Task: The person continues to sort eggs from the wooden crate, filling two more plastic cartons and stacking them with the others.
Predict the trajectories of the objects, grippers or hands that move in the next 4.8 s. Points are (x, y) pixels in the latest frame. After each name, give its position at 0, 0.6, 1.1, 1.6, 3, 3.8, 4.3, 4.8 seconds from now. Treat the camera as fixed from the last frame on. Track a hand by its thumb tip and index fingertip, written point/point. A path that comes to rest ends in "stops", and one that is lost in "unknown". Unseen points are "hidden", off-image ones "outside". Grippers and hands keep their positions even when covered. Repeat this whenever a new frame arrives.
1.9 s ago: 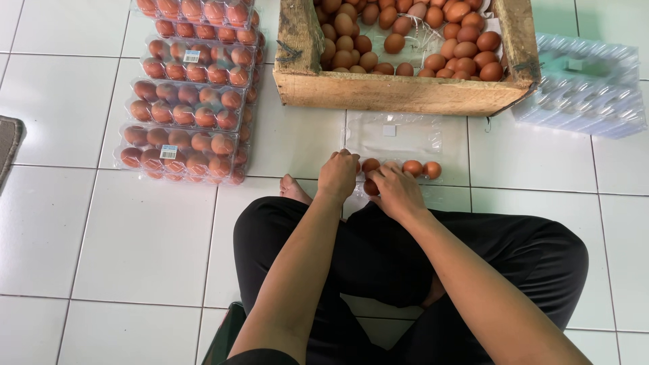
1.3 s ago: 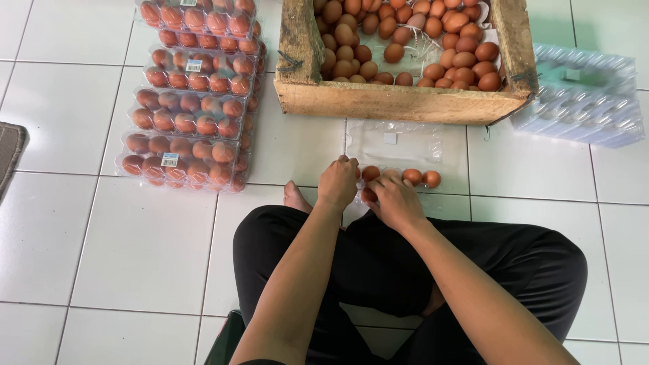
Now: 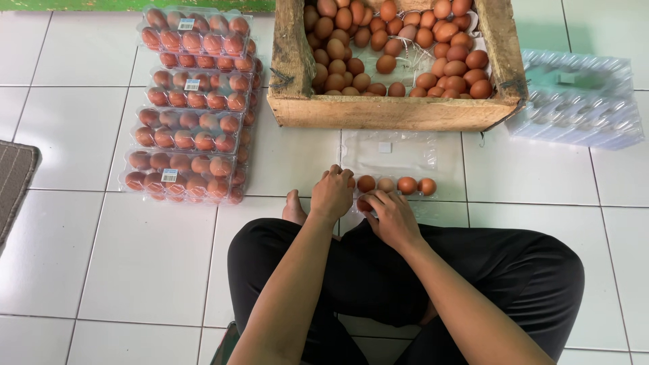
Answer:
brown egg: (385, 64) (385, 64) (385, 64) (385, 64) (399, 44) (350, 177) (350, 196) (348, 200)
brown egg: (426, 81) (426, 81) (426, 81) hidden (432, 51) (395, 161) (387, 199) (385, 205)
left hand: (348, 191)/(350, 178) (351, 191)/(351, 178) (381, 105)/(374, 90) (393, 62)/(392, 40) (397, 47)/(394, 43) (359, 190)/(355, 171) (348, 208)/(348, 192) (345, 208)/(345, 192)
right hand: (365, 214)/(363, 199) (364, 214)/(364, 200) (401, 123)/(403, 105) (424, 74)/(426, 46) (424, 55)/(426, 56) (389, 171)/(387, 159) (380, 210)/(381, 191) (381, 216)/(382, 198)

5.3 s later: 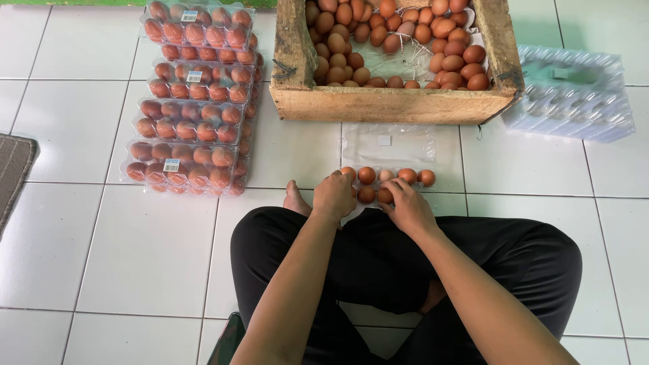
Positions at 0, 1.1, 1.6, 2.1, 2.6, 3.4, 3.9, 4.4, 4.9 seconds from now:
brown egg: (391, 44) (391, 44) (391, 44) (391, 44) (391, 44) (391, 44) (395, 41) (400, 39) (400, 60)
left hand: (347, 200)/(346, 189) (349, 199)/(348, 190) (352, 188)/(349, 182) (344, 184)/(350, 176) (353, 186)/(352, 179) (396, 40)/(399, 10) (391, 62)/(396, 45) (405, 52)/(401, 37) (416, 71)/(403, 54)
right hand: (381, 206)/(382, 189) (379, 203)/(383, 192) (388, 193)/(387, 185) (397, 187)/(400, 174) (395, 187)/(400, 171) (438, 53)/(441, 29) (443, 58)/(445, 57) (443, 52)/(443, 46) (432, 51)/(441, 54)

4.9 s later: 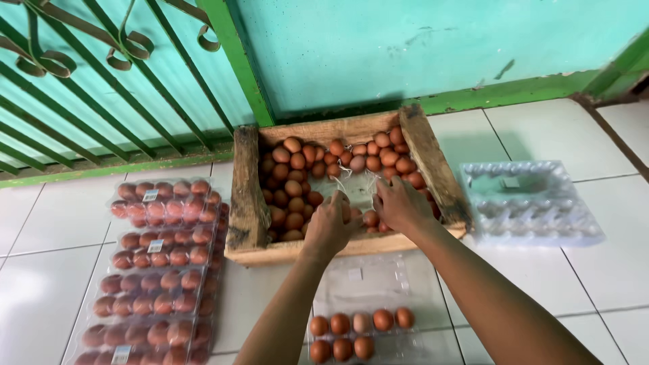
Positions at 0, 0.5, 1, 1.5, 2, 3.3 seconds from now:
brown egg: (344, 212) (381, 350) (383, 346) (385, 338) stops
brown egg: (379, 200) (389, 287) (408, 338) stops
left hand: (361, 221)/(345, 206) (387, 361)/(387, 335) (392, 362)/(387, 336) (391, 354)/(387, 328) (390, 352)/(385, 333) (303, 304)/(289, 284)
right hand: (374, 197)/(384, 197) (378, 295)/(388, 288) (399, 352)/(405, 335) (403, 353)/(404, 334) (403, 354)/(404, 334) (410, 313)/(419, 292)

